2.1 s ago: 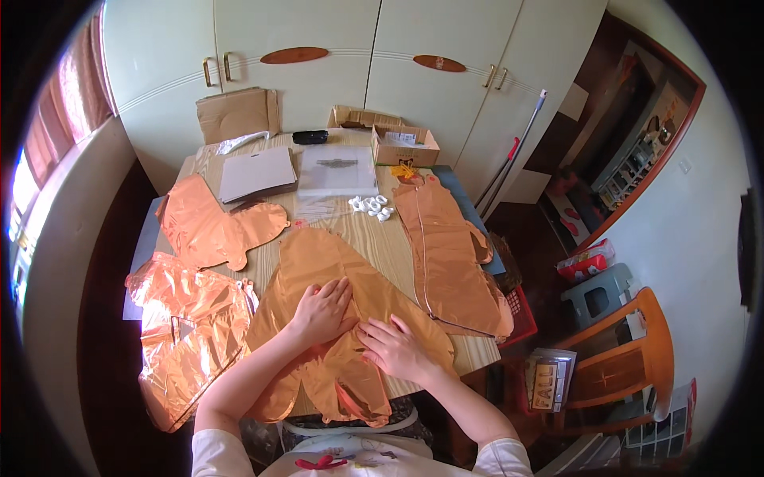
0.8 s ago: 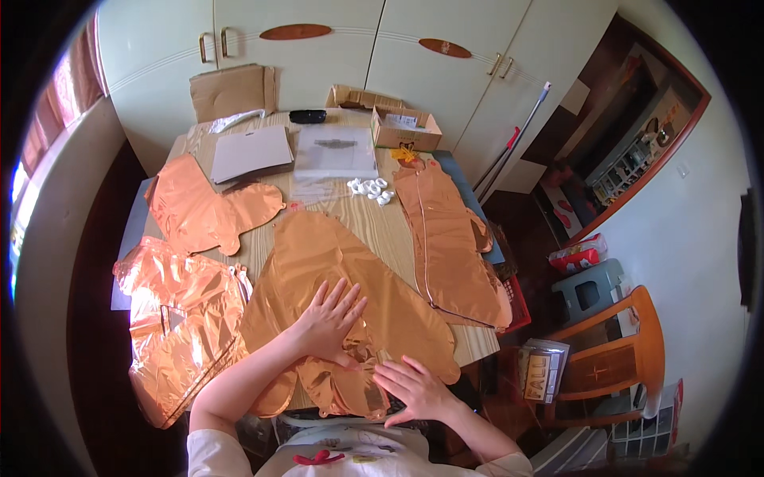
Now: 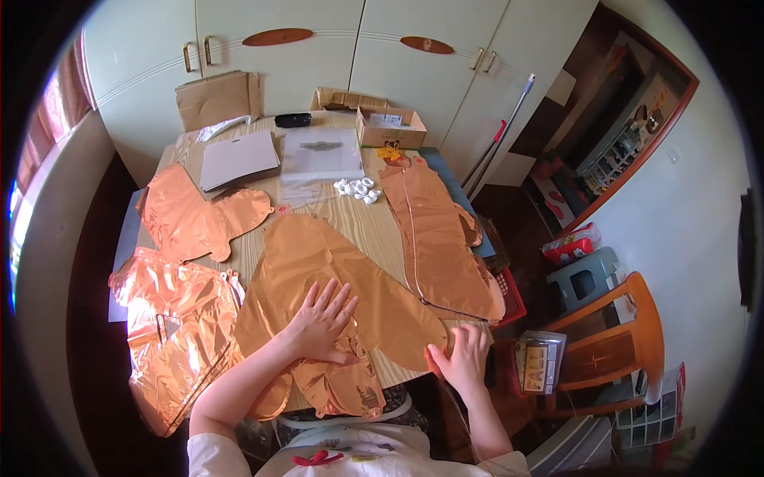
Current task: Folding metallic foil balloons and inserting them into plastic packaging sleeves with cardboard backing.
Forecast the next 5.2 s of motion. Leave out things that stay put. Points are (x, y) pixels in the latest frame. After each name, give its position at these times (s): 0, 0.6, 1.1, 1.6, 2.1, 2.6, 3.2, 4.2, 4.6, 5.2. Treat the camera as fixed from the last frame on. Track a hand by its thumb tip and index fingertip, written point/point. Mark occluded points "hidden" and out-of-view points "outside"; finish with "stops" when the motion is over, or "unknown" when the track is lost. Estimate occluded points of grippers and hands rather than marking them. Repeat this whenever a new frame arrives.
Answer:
copper foil letter balloon: (327, 309) (313, 311) stops
left hand: (354, 362)/(351, 297) (337, 345)/(332, 308) (324, 297)/(321, 267) (319, 304)/(322, 276) (322, 299)/(323, 269) (340, 256)/(326, 247) (337, 255)/(331, 249) (352, 308)/(337, 238) unknown
right hand: (433, 344)/(449, 335) (350, 370)/(357, 370) (311, 383)/(313, 373) (373, 345)/(357, 338) (373, 350)/(361, 341) (373, 349)/(361, 342) (374, 351)/(363, 341) (375, 351)/(364, 342) (377, 339)/(363, 335) (380, 346)/(367, 340)

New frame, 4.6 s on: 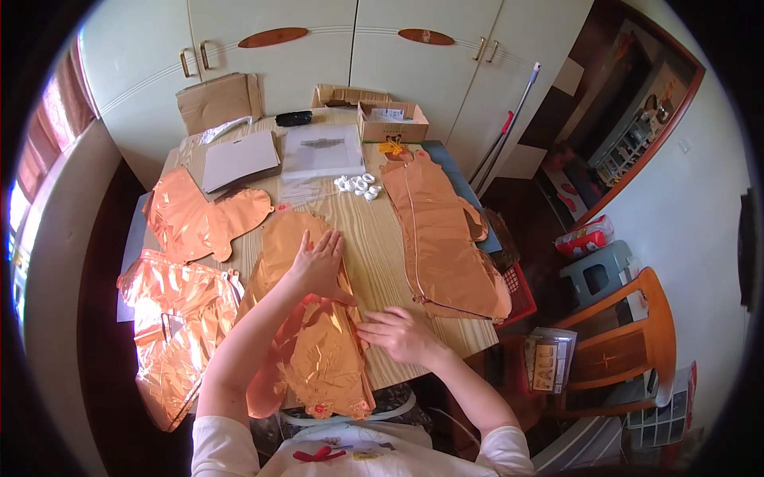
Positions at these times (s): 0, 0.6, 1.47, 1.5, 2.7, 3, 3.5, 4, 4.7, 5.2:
copper foil letter balloon: (313, 310) (313, 312) (316, 316) (316, 316) (320, 315) (323, 311) (322, 317) (316, 319) (323, 314) (333, 309)
right hand: (377, 337)/(362, 333) (380, 344)/(367, 339) (380, 326)/(373, 309) (377, 322)/(372, 305) (363, 319)/(365, 293) (363, 321)/(365, 293) (364, 319)/(363, 291) (351, 339)/(336, 318) (339, 366)/(324, 357) (362, 333)/(361, 322)

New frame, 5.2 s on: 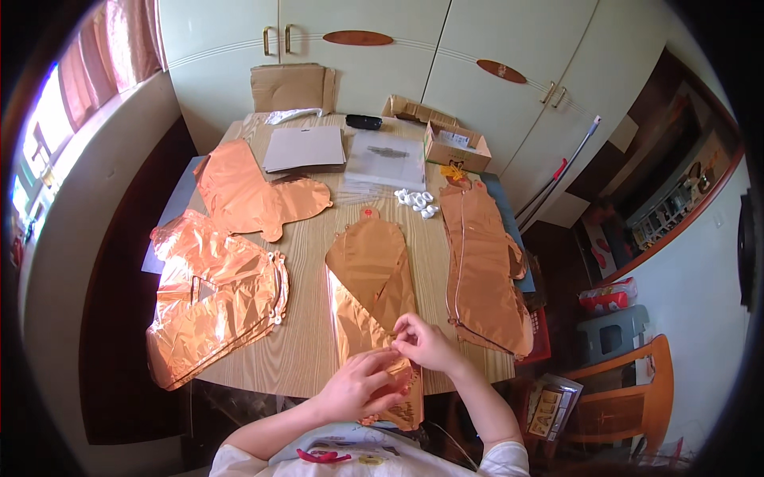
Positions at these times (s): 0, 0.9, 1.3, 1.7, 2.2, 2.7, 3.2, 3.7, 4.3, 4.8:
left hand: (391, 393)/(388, 377) (362, 334)/(355, 278) (355, 320)/(350, 262) (348, 316)/(341, 248) unknown
right hand: (394, 341)/(395, 330) (403, 354)/(403, 354) (404, 356)/(402, 356) (400, 353)/(398, 348) (362, 370)/(341, 354) (365, 374)/(347, 354) (363, 378)/(355, 354) stops

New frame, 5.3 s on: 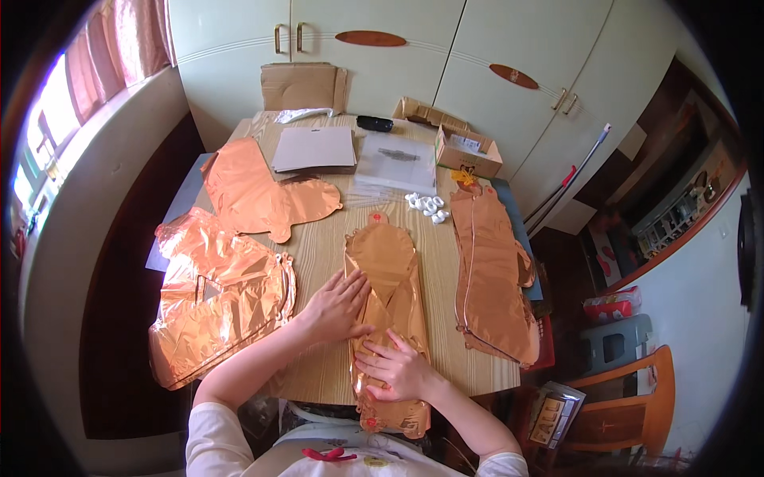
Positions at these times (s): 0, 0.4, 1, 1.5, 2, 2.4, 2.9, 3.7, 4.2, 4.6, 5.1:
left hand: (373, 329)/(365, 275) (366, 327)/(352, 264) (358, 310)/(342, 244) (362, 311)/(345, 244) (362, 308)/(350, 246) (358, 300)/(349, 241) (358, 301)/(354, 260) (363, 302)/(352, 251) (353, 316)/(355, 278) (349, 339)/(352, 288) (351, 371)/(352, 301)
right hand: (368, 385)/(359, 364) (368, 387)/(359, 365) (393, 308)/(388, 292) (406, 256)/(405, 244) (403, 255)/(402, 242) (382, 314)/(379, 288) (367, 356)/(358, 331) stops

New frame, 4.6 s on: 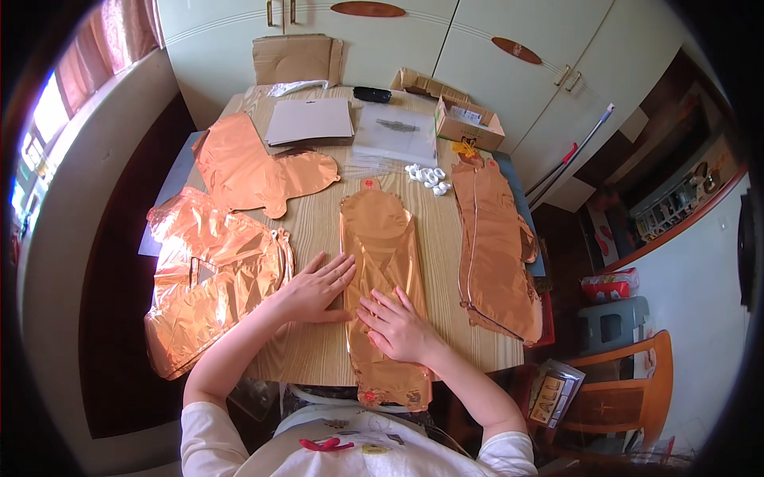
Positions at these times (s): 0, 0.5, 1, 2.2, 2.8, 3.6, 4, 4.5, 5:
left hand: (349, 317)/(352, 264) (352, 350)/(352, 276) (366, 310)/(367, 261) (369, 323)/(385, 284) stops
right hand: (371, 334)/(361, 311) (371, 333)/(360, 312) (386, 314)/(379, 293) unknown

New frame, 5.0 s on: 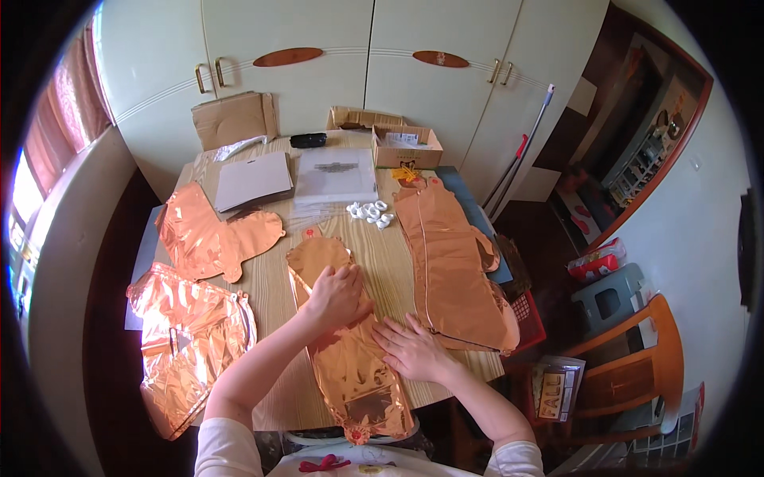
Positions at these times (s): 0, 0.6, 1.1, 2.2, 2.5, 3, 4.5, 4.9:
copper foil letter balloon: (345, 334) (342, 335) (340, 325) (342, 331) (343, 330) (341, 333) (347, 366) (346, 369)
grey cardboard backing sheet: (253, 180) (253, 180) (253, 180) (256, 182) (258, 182) (253, 171) (333, 336) (333, 336)
left hand: (369, 301)/(357, 273) (356, 269)/(351, 253) (256, 206)/(249, 193) (258, 215)/(253, 198) (252, 219)/(248, 203) (242, 196)/(243, 193) (320, 396)/(328, 370) (322, 398)/(330, 370)
right hand: (384, 357)/(375, 331) (382, 370)/(376, 339) (381, 373)/(374, 341) (379, 375)/(375, 337) (380, 376)/(375, 337) (380, 375)/(375, 336) (394, 420)/(372, 409) (402, 420)/(382, 371)

